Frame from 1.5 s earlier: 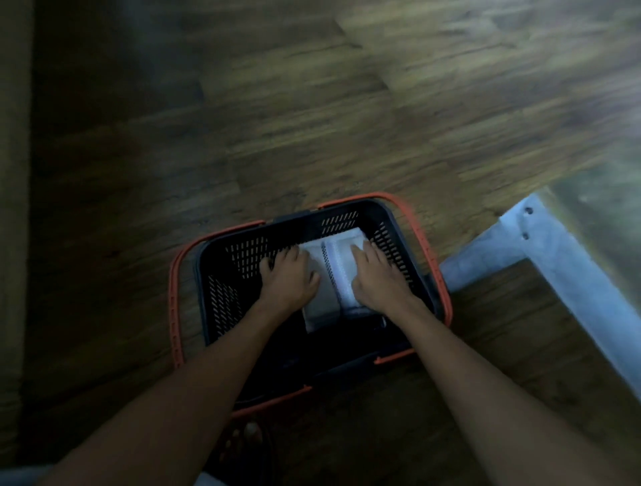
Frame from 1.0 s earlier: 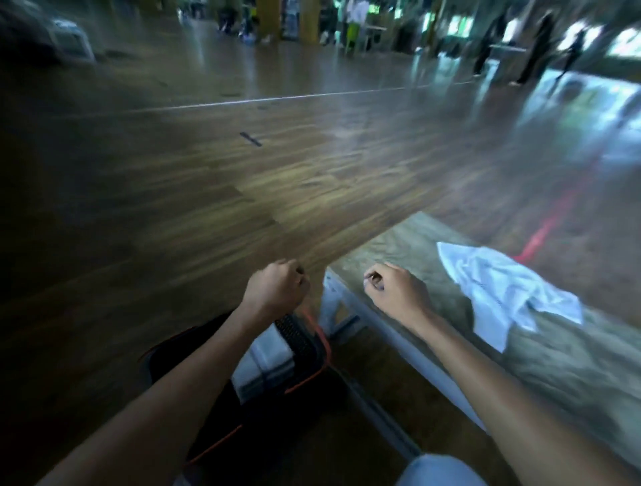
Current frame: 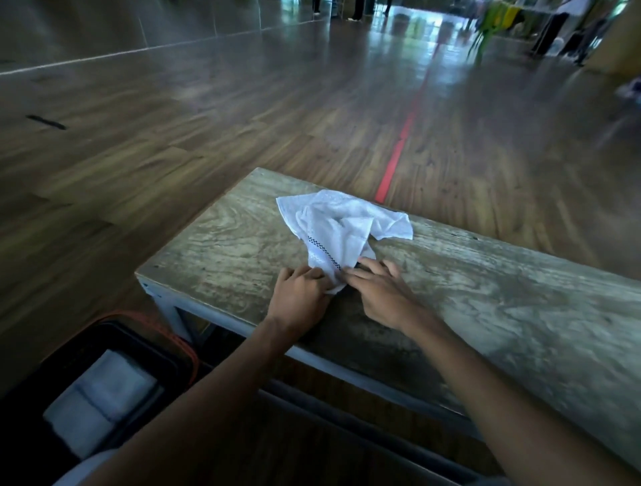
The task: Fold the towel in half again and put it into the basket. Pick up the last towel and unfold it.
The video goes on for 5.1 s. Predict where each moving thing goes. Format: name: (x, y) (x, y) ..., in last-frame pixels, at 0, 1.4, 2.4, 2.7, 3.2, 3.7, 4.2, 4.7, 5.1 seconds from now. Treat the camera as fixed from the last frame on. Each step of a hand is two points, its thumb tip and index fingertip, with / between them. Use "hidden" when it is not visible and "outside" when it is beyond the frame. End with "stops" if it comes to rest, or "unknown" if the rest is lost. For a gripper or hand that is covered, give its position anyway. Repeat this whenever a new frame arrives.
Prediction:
white towel with checkered stripe: (337, 228) (337, 280) outside outside outside outside outside outside outside
left hand: (328, 296)/(326, 295) (293, 294)/(287, 287) unknown
right hand: (369, 287)/(339, 268) (355, 306)/(357, 310) unknown

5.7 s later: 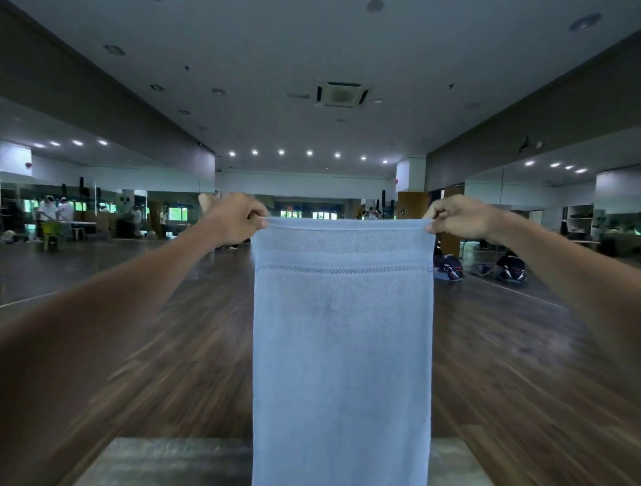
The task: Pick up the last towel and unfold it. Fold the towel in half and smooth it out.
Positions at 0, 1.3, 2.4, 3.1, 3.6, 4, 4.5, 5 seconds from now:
white towel with checkered stripe: (343, 356) (322, 455) outside outside outside outside outside outside
left hand: (265, 216)/(269, 218) (244, 313)/(248, 315) outside outside outside outside outside outside
right hand: (427, 229)/(424, 231) (408, 323)/(408, 323) outside outside outside outside outside outside

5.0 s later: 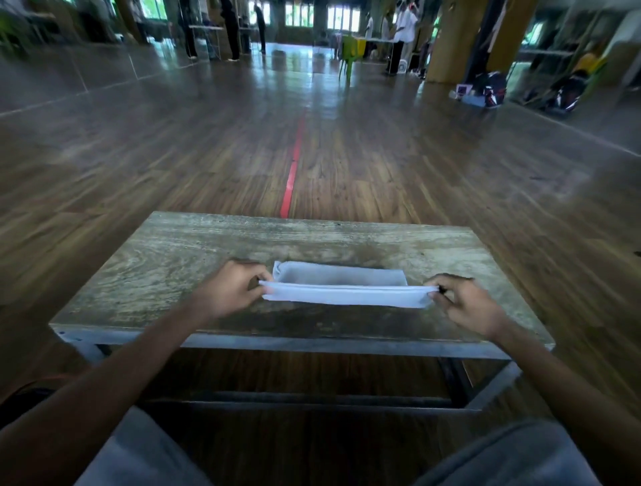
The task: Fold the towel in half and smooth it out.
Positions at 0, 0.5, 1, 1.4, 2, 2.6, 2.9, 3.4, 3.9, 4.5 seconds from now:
white towel with checkered stripe: (346, 287) (355, 208) (351, 226) (342, 265) (336, 273) (337, 265) (334, 272) (333, 292) (334, 297) (337, 306)
left hand: (270, 288)/(271, 285) (255, 89)/(260, 95) (248, 163)/(251, 165) (265, 182)/(267, 185) (270, 296)/(272, 292) (276, 250)/(277, 250) (277, 291)/(277, 290) (265, 309)/(265, 302) (268, 329)/(268, 315) (266, 315)/(268, 311)
right hand: (432, 295)/(425, 294) (480, 126)/(471, 130) (473, 169)/(467, 174) (425, 202)/(422, 201) (402, 298)/(395, 293) (403, 258)/(397, 255) (400, 292)/(396, 287) (402, 312)/(398, 307) (397, 333)/(395, 312) (415, 319)/(410, 317)

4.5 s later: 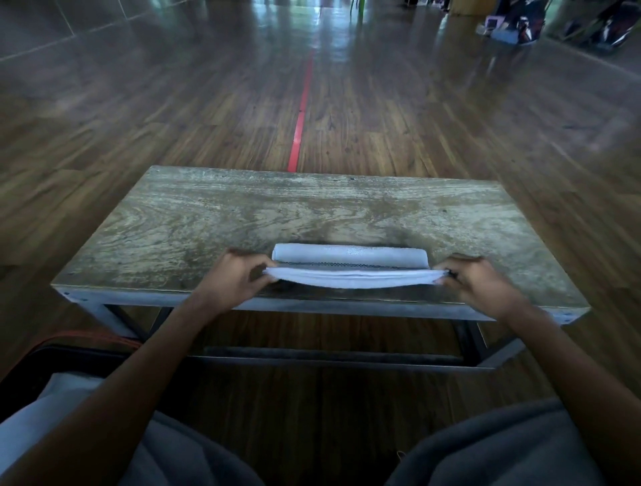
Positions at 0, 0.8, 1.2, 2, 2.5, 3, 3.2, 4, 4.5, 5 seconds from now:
white towel with checkered stripe: (353, 267) (364, 253) (349, 283) (344, 258) (344, 258) (358, 258) (350, 256) (349, 262) (347, 247) (311, 254)
left hand: (275, 277)/(278, 273) (273, 232)/(278, 230) (282, 245)/(281, 246) (334, 249)/(332, 233) (314, 250)/(300, 226) (319, 232)/(302, 215) (402, 267)/(394, 255) (421, 306)/(416, 293) (355, 239)/(349, 251) (270, 262)/(261, 274)
right hand: (438, 281)/(433, 279) (457, 230)/(452, 230) (418, 252)/(413, 250) (353, 253)/(354, 246) (372, 250)/(383, 227) (443, 242)/(449, 234) (443, 236)/(440, 238) (413, 250)/(411, 245) (387, 201)/(379, 200) (299, 212)/(295, 210)

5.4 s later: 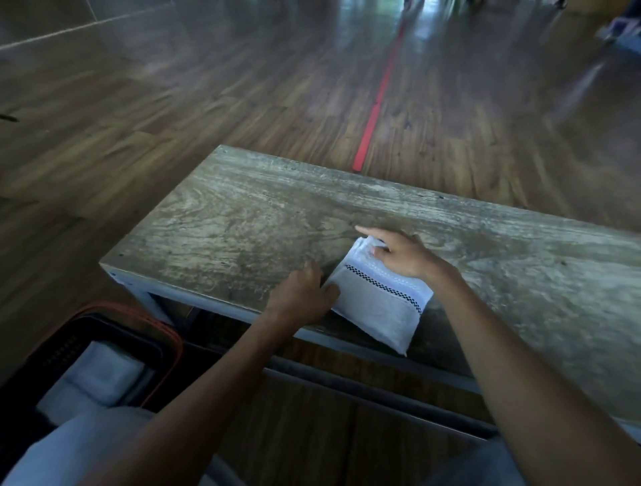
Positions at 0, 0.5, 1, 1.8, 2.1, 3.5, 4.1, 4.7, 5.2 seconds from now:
white towel with checkered stripe: (381, 294) (415, 335) (444, 316) (439, 303) (441, 303) (436, 302) (446, 305) stops
left hand: (335, 285)/(321, 284) (379, 280)/(381, 283) (420, 260)/(416, 243) (387, 311)/(384, 310) (413, 326)/(410, 324) (404, 308)/(384, 329) (438, 308)/(433, 277) (431, 300)/(429, 269) (433, 301)/(427, 269)
right hand: (372, 247)/(355, 230) (448, 305)/(442, 298) (481, 276)/(479, 257) (440, 285)/(443, 262) (432, 300)/(431, 272) (426, 292)/(428, 266) (499, 344)/(493, 341) (490, 323)/(487, 351) (492, 311)/(496, 349)

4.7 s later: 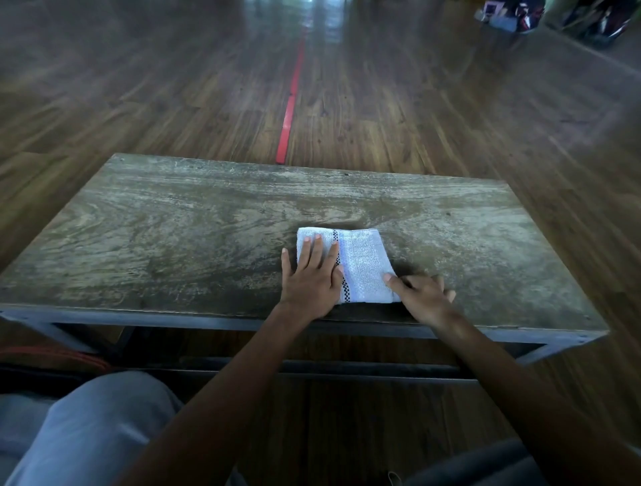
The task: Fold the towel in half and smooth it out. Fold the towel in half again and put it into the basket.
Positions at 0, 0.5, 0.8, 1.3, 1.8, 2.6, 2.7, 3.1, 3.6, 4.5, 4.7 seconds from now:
white towel with checkered stripe: (346, 266) (345, 265) (345, 265) (346, 267) (349, 268) (347, 267) (349, 267) (349, 266) (342, 269) (14, 305) outside
left hand: (339, 265)/(334, 239) (340, 265)/(333, 239) (336, 262)/(328, 236) (309, 237)/(307, 230) (308, 232)/(309, 233) (312, 230)/(310, 236) (312, 229)/(309, 234) (317, 256)/(295, 250) (309, 257)/(302, 260) outside outside
right hand: (387, 273)/(393, 298) (387, 263)/(398, 295) (397, 247)/(407, 275) (370, 234)/(368, 228) (370, 226)/(372, 228) (338, 260)/(352, 228) (337, 255)/(351, 224) (378, 248)/(393, 253) (370, 260)/(378, 270) (105, 250)/(70, 211) outside

